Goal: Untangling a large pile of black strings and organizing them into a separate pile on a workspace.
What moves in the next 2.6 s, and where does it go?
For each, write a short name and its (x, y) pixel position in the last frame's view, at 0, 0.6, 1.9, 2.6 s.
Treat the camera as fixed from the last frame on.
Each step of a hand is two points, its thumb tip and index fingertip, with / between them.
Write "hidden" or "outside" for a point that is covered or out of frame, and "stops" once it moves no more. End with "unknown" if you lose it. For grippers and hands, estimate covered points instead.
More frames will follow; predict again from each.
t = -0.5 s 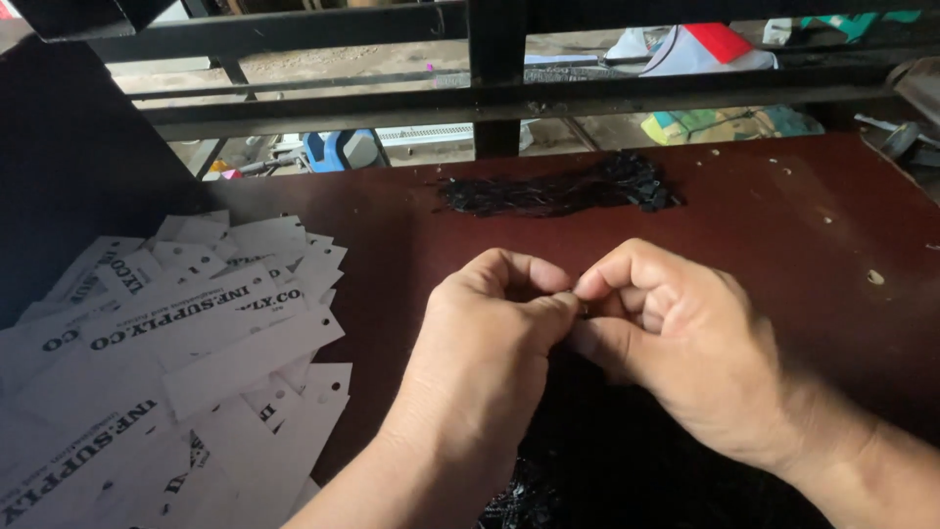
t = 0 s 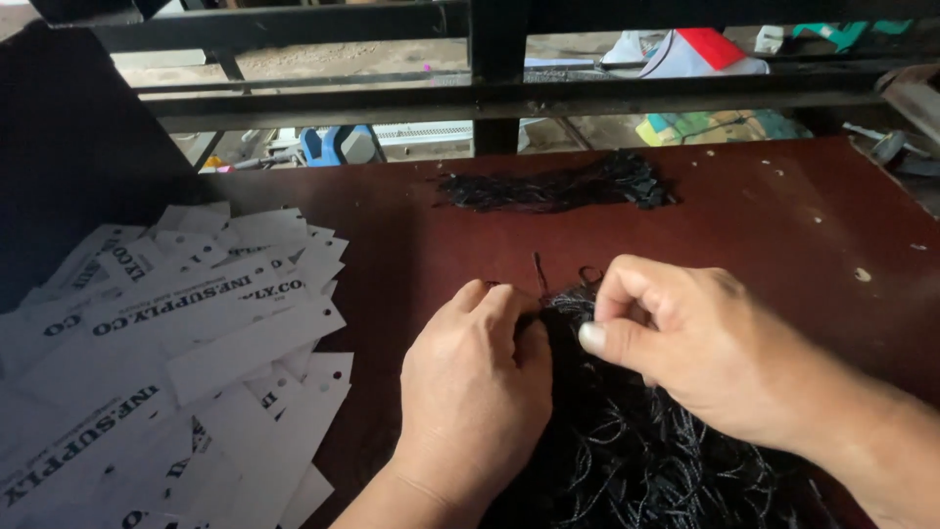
single black string: (570, 306) (705, 315) (644, 268) hidden
left hand: (528, 324)/(530, 331) (695, 304)/(588, 178) (537, 305)/(520, 339) (650, 274)/(656, 302)
right hand: (586, 333)/(614, 351) (712, 312)/(707, 288) (742, 242)/(734, 251) (807, 187)/(801, 175)

